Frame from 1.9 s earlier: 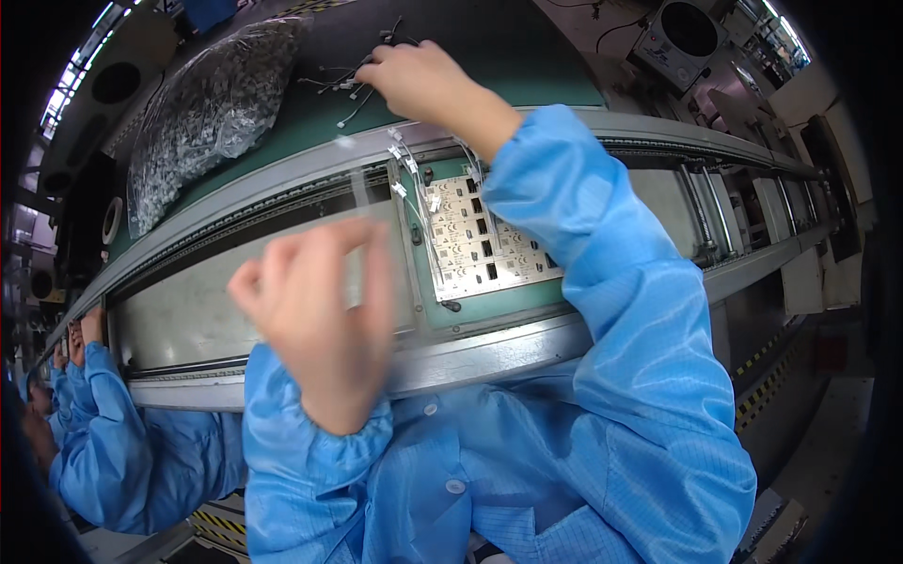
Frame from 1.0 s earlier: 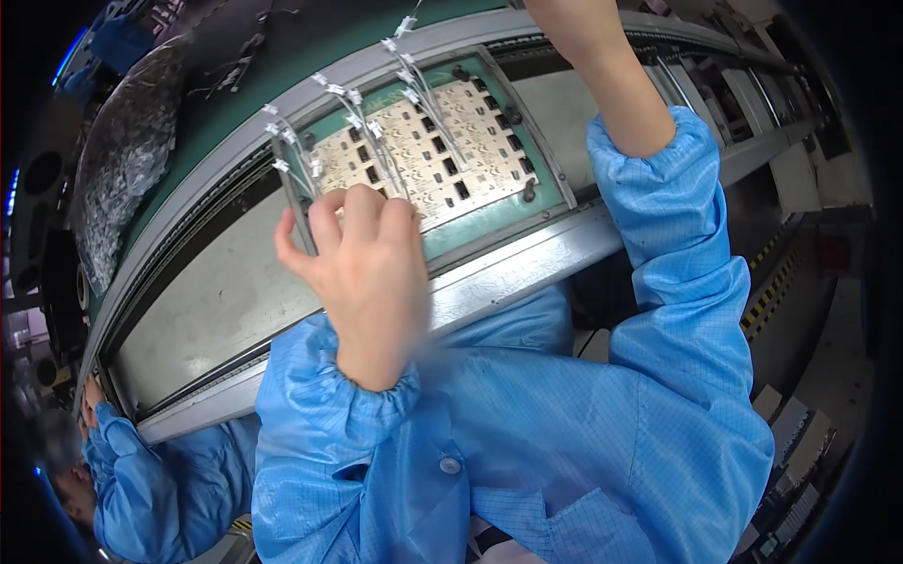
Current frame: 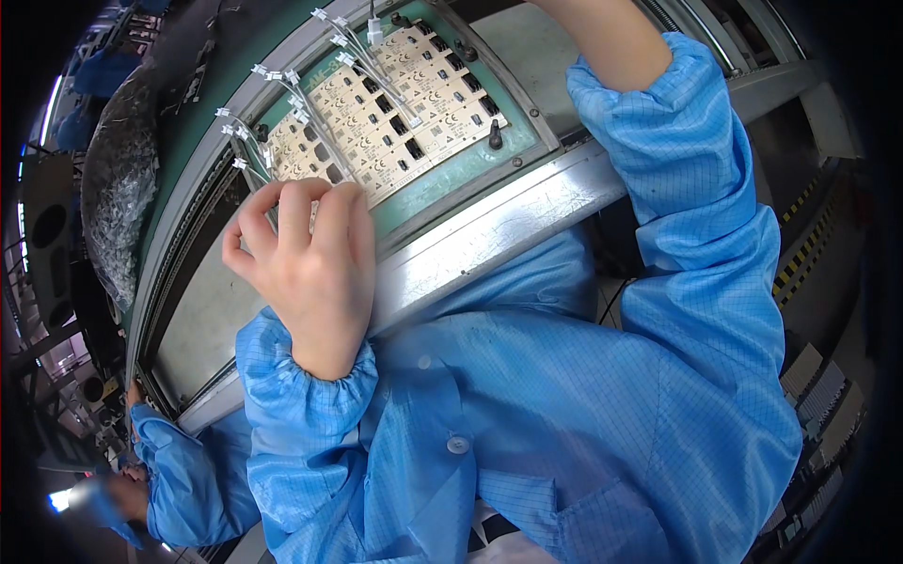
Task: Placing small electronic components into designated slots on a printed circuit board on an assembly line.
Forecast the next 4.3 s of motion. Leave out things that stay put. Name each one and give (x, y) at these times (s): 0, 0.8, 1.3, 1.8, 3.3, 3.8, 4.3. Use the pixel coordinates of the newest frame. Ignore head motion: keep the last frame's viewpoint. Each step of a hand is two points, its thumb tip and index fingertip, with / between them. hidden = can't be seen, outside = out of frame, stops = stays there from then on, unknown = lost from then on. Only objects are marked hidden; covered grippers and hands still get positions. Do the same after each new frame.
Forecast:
short wire with white connectors: (327, 144) (324, 155) (323, 162) (339, 153) (339, 153) (339, 153) hidden
short wire with white connectors: hidden hidden hidden (426, 53) hidden (428, 91) hidden
left hand: (352, 205)/(352, 196) (349, 209)/(347, 201) (369, 238)/(358, 207) (293, 290)/(286, 275) (319, 301)/(304, 291) (324, 299)/(310, 289) (337, 9)/(315, 18)
right hand: outside outside outside (466, 103)/(448, 98) unknown

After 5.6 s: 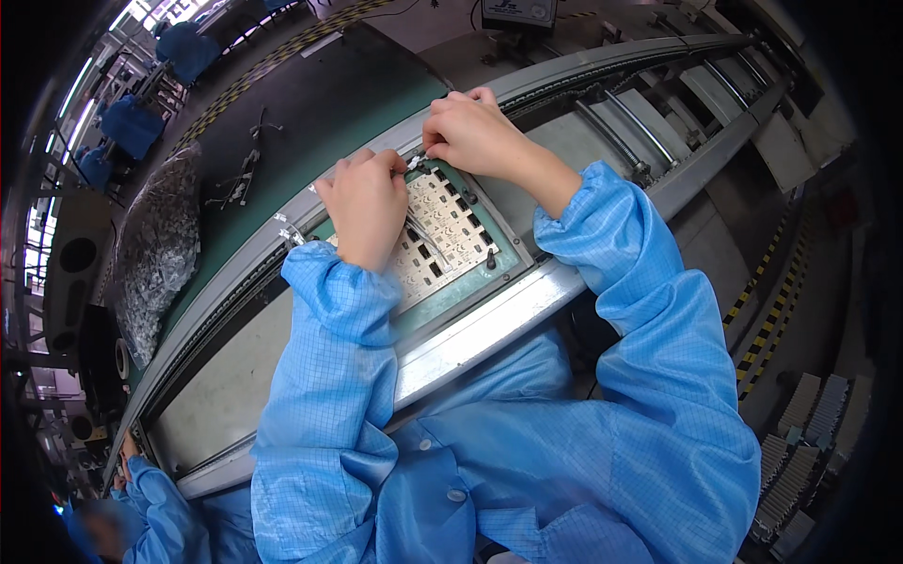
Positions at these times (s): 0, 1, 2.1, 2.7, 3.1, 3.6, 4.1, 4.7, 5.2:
left hand: (392, 176)/(396, 174) (330, 178)/(322, 168) (378, 178)/(387, 168) (353, 168)/(366, 160) (306, 206)/(288, 214) (299, 212)/(293, 210) (331, 200)/(333, 198) (324, 208)/(332, 194) (320, 283)/(332, 261)
right hand: (433, 152)/(438, 149) (413, 150)/(400, 158) (413, 160)/(414, 154) (394, 168)/(387, 161) (394, 147)/(384, 142) (398, 141)/(391, 138) (409, 136)/(400, 134) (415, 132)/(408, 129) (406, 230)/(393, 227)

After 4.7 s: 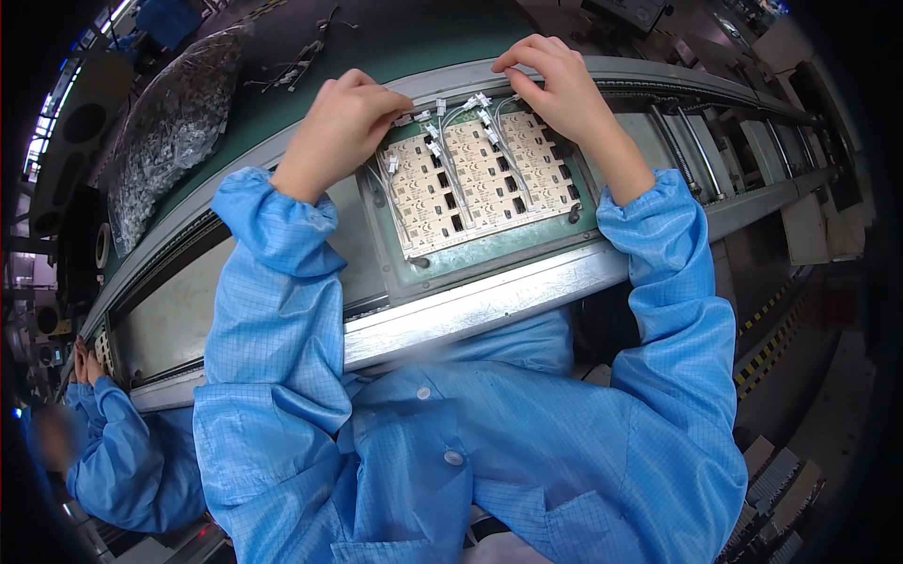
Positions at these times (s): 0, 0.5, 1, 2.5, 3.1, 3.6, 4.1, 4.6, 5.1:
circuit board panel in green carrier: (477, 182) (477, 182) (477, 182) (477, 182) (525, 163) (737, 134) (784, 131) (791, 126) (791, 126)
left hand: (391, 114)/(403, 104) (367, 191)/(388, 170) (391, 188)/(395, 173) (367, 177)/(368, 136) (309, 364)/(268, 317) (434, 361)/(437, 337) (454, 312)/(431, 281) (519, 331)/(477, 284) (458, 358)/(485, 307)
right hand: (510, 73)/(502, 68) (480, 162)/(465, 155) (495, 182)/(475, 173) (490, 133)/(486, 121) (407, 183)/(375, 128) (702, 132)/(710, 94) (779, 162)/(796, 138) (792, 146)/(802, 139) (655, 34)/(641, 13)

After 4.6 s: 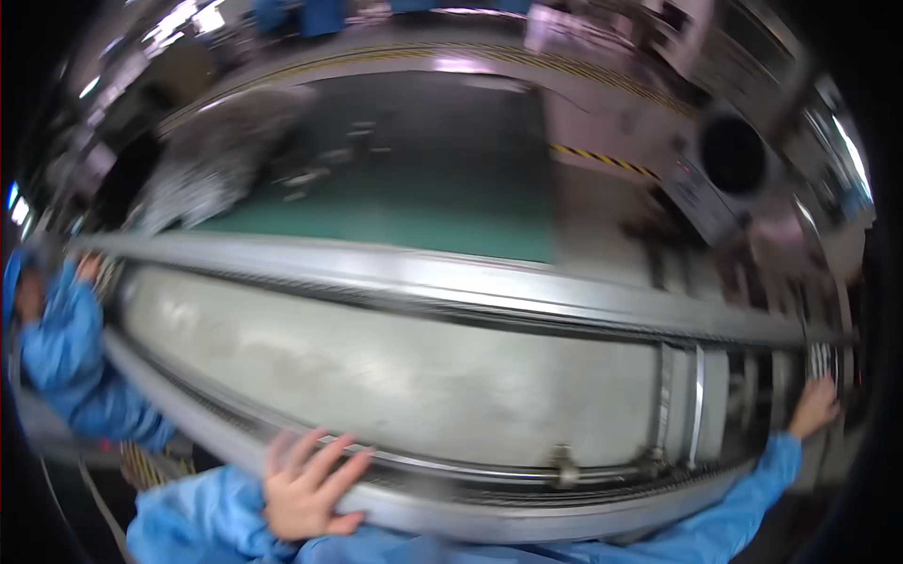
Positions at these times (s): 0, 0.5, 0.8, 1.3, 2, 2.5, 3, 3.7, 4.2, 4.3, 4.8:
clear plastic bag of wires: (219, 155) (219, 155) (219, 155) (208, 154) (202, 160) (199, 152) (201, 151) (198, 147) (193, 148) (189, 148) (177, 158)
left hand: (367, 519)/(352, 462) (279, 521)/(292, 515) (113, 220)/(109, 202) (171, 162)/(173, 145) (171, 165)/(174, 154) (166, 193)/(168, 169) (166, 197)/(165, 177) (157, 199)/(157, 182) (153, 198)/(148, 196) (152, 194)/(146, 195) (159, 187)/(147, 194)
right hand: (812, 379)/(825, 373) (693, 284)/(686, 253) (289, 171)/(262, 149) (170, 165)/(173, 148) (160, 155)/(172, 148) (167, 190)/(163, 178) (163, 200)/(162, 186) (164, 200)/(157, 185) (162, 202)/(160, 190) (164, 200)/(163, 188) (165, 198)/(168, 190)

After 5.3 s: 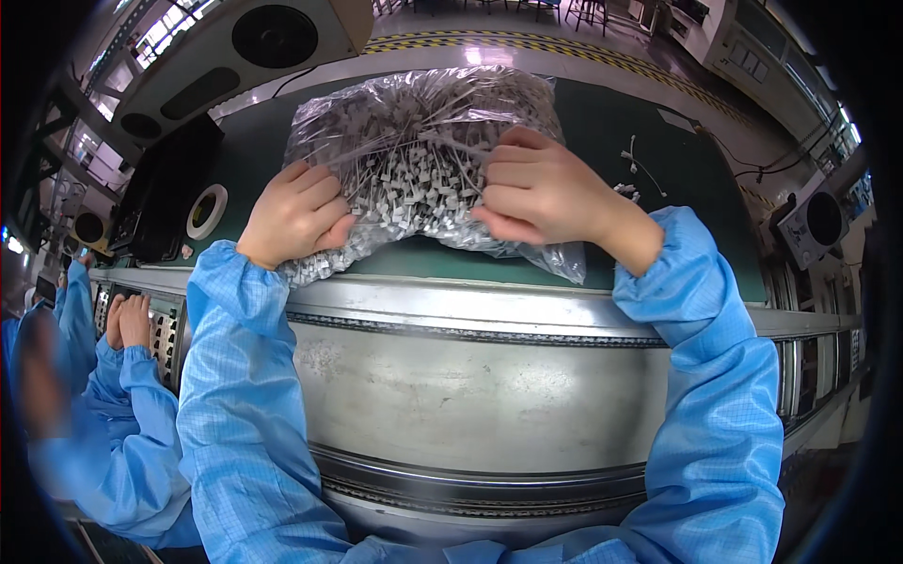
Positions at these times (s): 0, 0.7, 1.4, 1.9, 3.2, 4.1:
clear plastic bag of wires: (427, 169) (405, 176) (414, 169) (414, 163) (442, 158) (442, 158)
left hand: (346, 219)/(328, 214) (388, 245)/(380, 185) (385, 152)/(381, 129) (395, 141)/(384, 151) (427, 169)/(383, 147) (395, 134)/(392, 137)
right hand: (475, 214)/(507, 210) (406, 158)/(419, 124) (472, 123)/(481, 139) (441, 133)/(454, 155) (472, 186)/(446, 160) (419, 153)/(409, 191)

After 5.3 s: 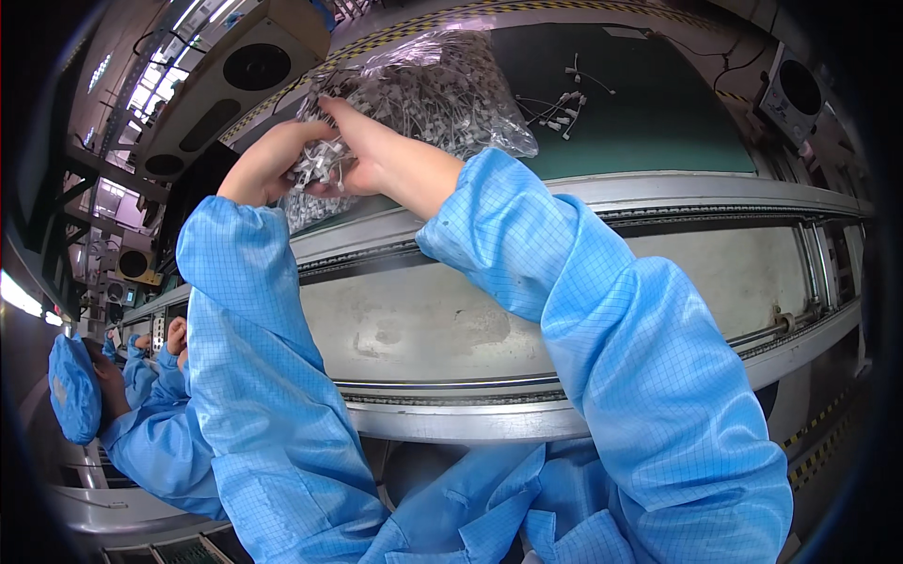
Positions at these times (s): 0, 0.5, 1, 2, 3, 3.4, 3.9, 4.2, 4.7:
bunch of white connector wires: (322, 152) (356, 164) (337, 160) (575, 12) (641, 98) (641, 103) (623, 106) stops
left hand: (330, 128)/(335, 137) (364, 170)/(351, 168) (354, 180)/(339, 169) outside (589, 83)/(567, 73) (590, 100)/(600, 69) (597, 116)/(595, 83) (542, 74)/(540, 41) (383, 151)/(391, 121)
right hand: (320, 96)/(303, 129) (349, 141)/(340, 161) (328, 159)/(322, 171) outside (608, 88)/(637, 114) (619, 103)/(645, 121) (628, 103)/(638, 113) (657, 100)/(667, 87) (520, 104)/(506, 90)

